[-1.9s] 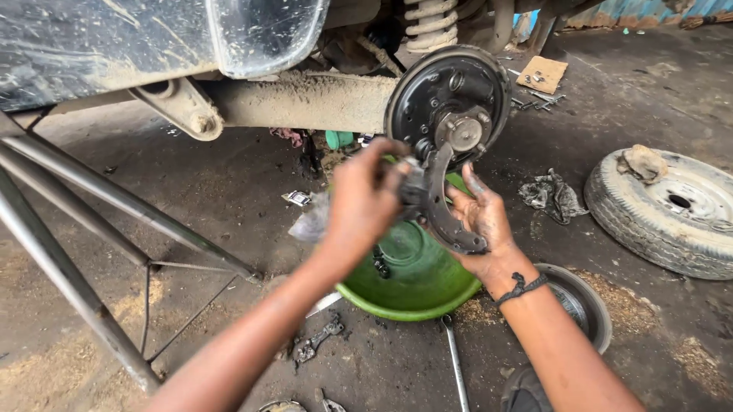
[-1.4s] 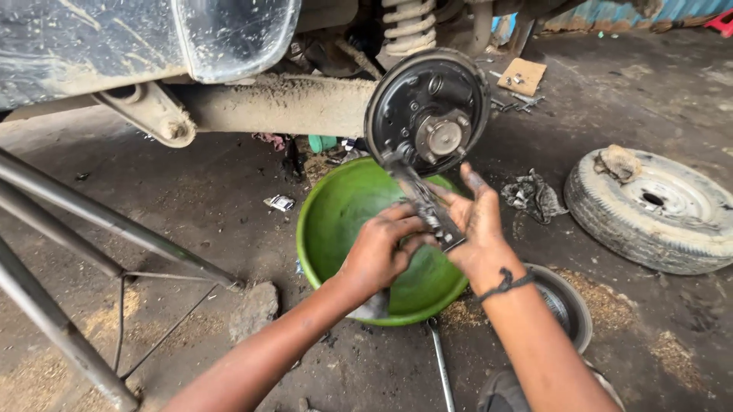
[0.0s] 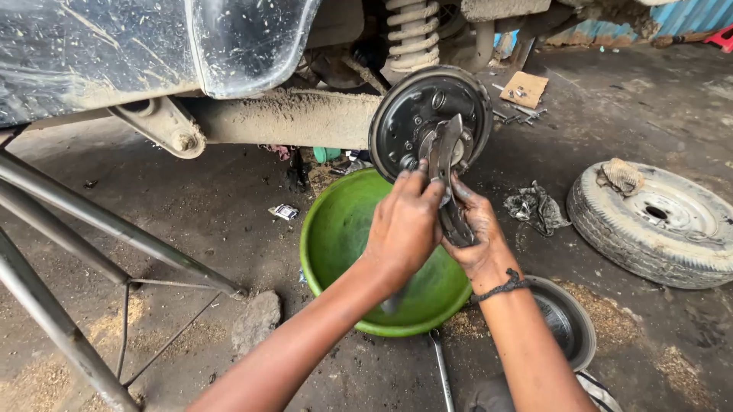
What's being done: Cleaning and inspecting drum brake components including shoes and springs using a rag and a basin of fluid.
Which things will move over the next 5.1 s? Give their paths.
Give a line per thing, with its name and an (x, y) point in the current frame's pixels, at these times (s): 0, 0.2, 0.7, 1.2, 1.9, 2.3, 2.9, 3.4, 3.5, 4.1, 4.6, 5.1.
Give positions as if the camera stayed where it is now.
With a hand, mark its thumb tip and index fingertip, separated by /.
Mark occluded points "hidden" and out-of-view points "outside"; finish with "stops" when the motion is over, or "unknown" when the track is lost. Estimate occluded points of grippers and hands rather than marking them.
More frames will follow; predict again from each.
curved dark metal brake shoe: (446, 183) (443, 187) (442, 183) (443, 187) (434, 198) (427, 207) (425, 207) (445, 205) (437, 205) (438, 226) (441, 224) (438, 230)
greasy grey rag: (412, 172) (419, 178) (428, 264) (432, 322) (421, 294) (398, 292) (444, 330) (395, 264) (400, 235) (426, 249) (362, 185) (410, 229)
left hand: (427, 212)/(434, 188) (428, 202)/(433, 183) (436, 218)/(441, 214) (465, 259)/(470, 252) (442, 255)/(459, 241) (398, 243)/(426, 221) (439, 282)/(468, 259) (406, 230)/(409, 202) (408, 196)/(409, 179) (415, 216)/(410, 200) (327, 177)/(310, 149) (386, 205)/(374, 188)
right hand: (455, 178)/(439, 174) (455, 181)/(440, 178) (453, 174)/(430, 164) (447, 182)/(425, 173) (445, 184)/(424, 182) (442, 198)/(433, 196) (435, 198)/(412, 198) (463, 198)/(446, 195) (455, 210)/(439, 208) (447, 219)/(438, 211) (451, 221)/(439, 216) (444, 220)/(439, 217)

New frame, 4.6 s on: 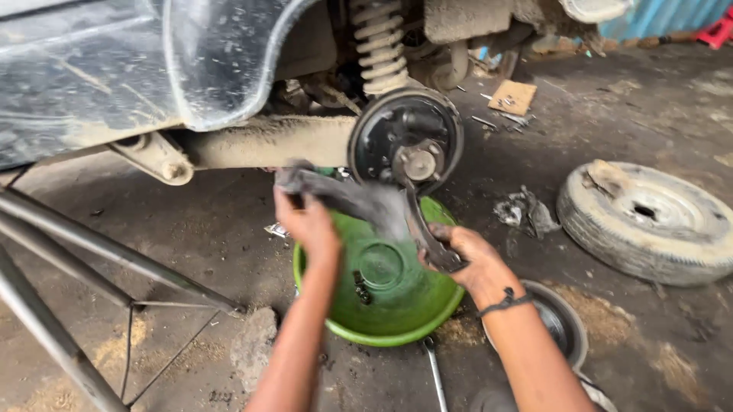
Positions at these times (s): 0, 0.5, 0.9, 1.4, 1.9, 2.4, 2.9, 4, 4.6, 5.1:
curved dark metal brake shoe: (424, 232) (421, 238) (418, 233) (416, 245) (397, 256) (414, 245) (419, 249) (422, 253) (435, 233) (441, 232)
greasy grey rag: (344, 197) (391, 237) (325, 214) (376, 213) (362, 209) (322, 205) (372, 226) (385, 234) (353, 252) (329, 271)
left hand: (311, 191)/(294, 166) (368, 215)/(355, 200) (315, 218)/(322, 212) (387, 230)/(380, 211) (364, 224)/(352, 231) (340, 219)/(337, 202) (363, 229)/(374, 221) (371, 233)/(370, 232) (330, 237)/(322, 229) (326, 271)/(320, 258)
right hand: (432, 229)/(422, 224) (427, 228)/(422, 226) (430, 230)/(423, 227) (418, 236)/(410, 237) (404, 244)/(392, 248) (425, 237)/(416, 240) (425, 237)/(416, 235) (411, 231)/(407, 232) (427, 223)/(423, 221) (443, 215)/(436, 216)

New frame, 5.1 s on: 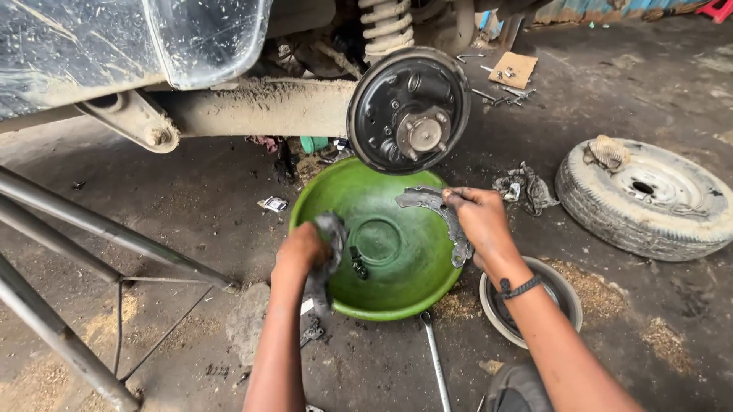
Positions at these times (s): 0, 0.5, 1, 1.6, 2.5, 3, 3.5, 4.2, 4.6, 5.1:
curved dark metal brake shoe: (443, 212) (420, 228) (416, 223) (419, 212) (400, 218) (400, 223) (394, 228) (403, 209) (386, 231) (393, 213)
greasy grey rag: (326, 252) (336, 266) (376, 213) (353, 231) (338, 210) (341, 212) (361, 213) (347, 212) (344, 220) (287, 234)
left hand: (323, 252)/(317, 238) (329, 250)/(326, 225) (382, 219)/(377, 200) (337, 224)/(325, 206) (384, 215)/(384, 206) (381, 210)/(376, 202) (362, 208)/(354, 213) (360, 208)/(347, 196) (367, 209)/(346, 214) (292, 222)/(280, 229)
right hand: (445, 194)/(438, 195) (413, 209)/(409, 215) (413, 205)/(407, 209) (419, 199)/(422, 199) (400, 199)/(398, 199) (395, 198)/(390, 198) (386, 204)/(384, 201) (407, 191)/(405, 190) (381, 204)/(379, 198) (395, 198)/(389, 193)

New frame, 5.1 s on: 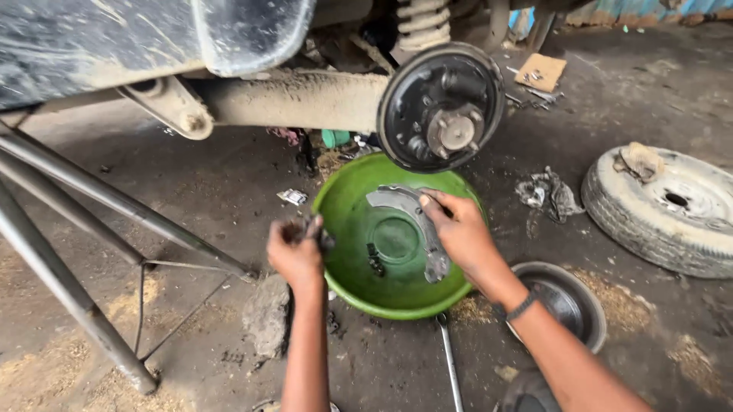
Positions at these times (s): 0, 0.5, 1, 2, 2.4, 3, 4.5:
curved dark metal brake shoe: (420, 217) (425, 228) (425, 237) (442, 245) (440, 253) (438, 262) (266, 327)
greasy grey rag: (309, 233) (386, 212) (380, 216) (384, 333) (392, 321) (403, 344) (327, 361)
left hand: (316, 221)/(303, 228) (391, 238)/(393, 208) (388, 242)/(391, 210) (381, 322)/(389, 312) (387, 296)/(380, 291) (398, 306)/(389, 304) (276, 333)/(273, 321)
right hand: (423, 202)/(416, 197) (421, 209)/(418, 199) (415, 211)/(408, 202) (431, 220)/(424, 220) (424, 231)/(418, 229) (423, 245)/(414, 241) (335, 377)/(329, 353)

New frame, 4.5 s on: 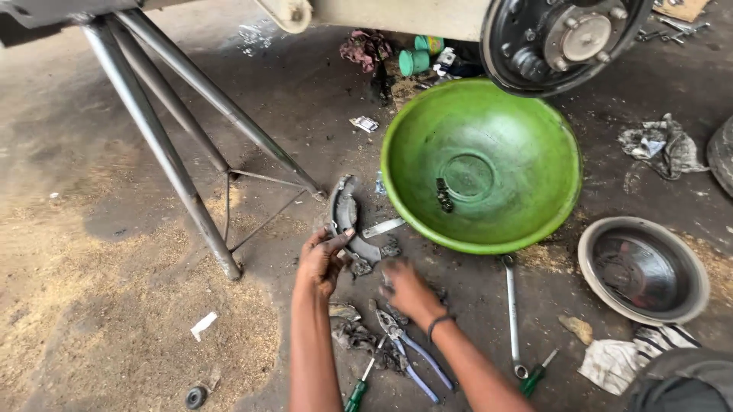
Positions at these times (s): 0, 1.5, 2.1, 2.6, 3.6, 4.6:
curved dark metal brake shoe: (340, 229) (431, 315) (430, 310) (431, 280) (465, 272) (470, 272)
greasy grey rag: (387, 275) (451, 237) (365, 258) (345, 264) (463, 224) (447, 251)
left hand: (349, 235)/(346, 227) (447, 249)/(416, 266) (360, 222)/(341, 215) (331, 228)/(322, 230) (447, 259)/(452, 250) (440, 216)/(438, 205)
right hand: (393, 290)/(390, 269) (457, 237)/(465, 232) (433, 289)/(452, 300) (427, 275)/(424, 273) (465, 241)/(458, 235) (465, 232)/(454, 221)

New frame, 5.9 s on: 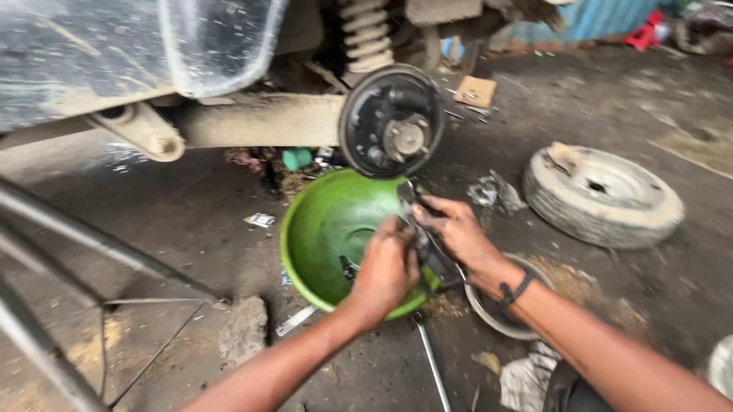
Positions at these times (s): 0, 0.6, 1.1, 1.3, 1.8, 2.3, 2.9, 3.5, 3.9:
curved dark metal brake shoe: (426, 232) (419, 224) (428, 228) (432, 225) (429, 229) (437, 208) (441, 190) (432, 195) (424, 193)
greasy grey rag: (415, 235) (409, 298) (413, 215) (417, 229) (438, 311) (383, 312) (381, 342) (413, 177) (425, 220)
left hand: (406, 251)/(416, 236) (411, 276)/(417, 268) (408, 235)/(410, 206) (415, 247)/(415, 236) (442, 286)/(451, 280) (390, 230)/(386, 225) (375, 314)/(376, 314) (423, 205)/(421, 188) (423, 232)/(423, 222)
right hand: (417, 213)/(410, 206) (418, 202)/(407, 192) (422, 197)/(410, 189) (420, 199)/(411, 187) (414, 208)/(408, 188) (440, 177)/(430, 177) (458, 160)/(441, 158) (428, 165)/(422, 157) (410, 182)/(418, 157)

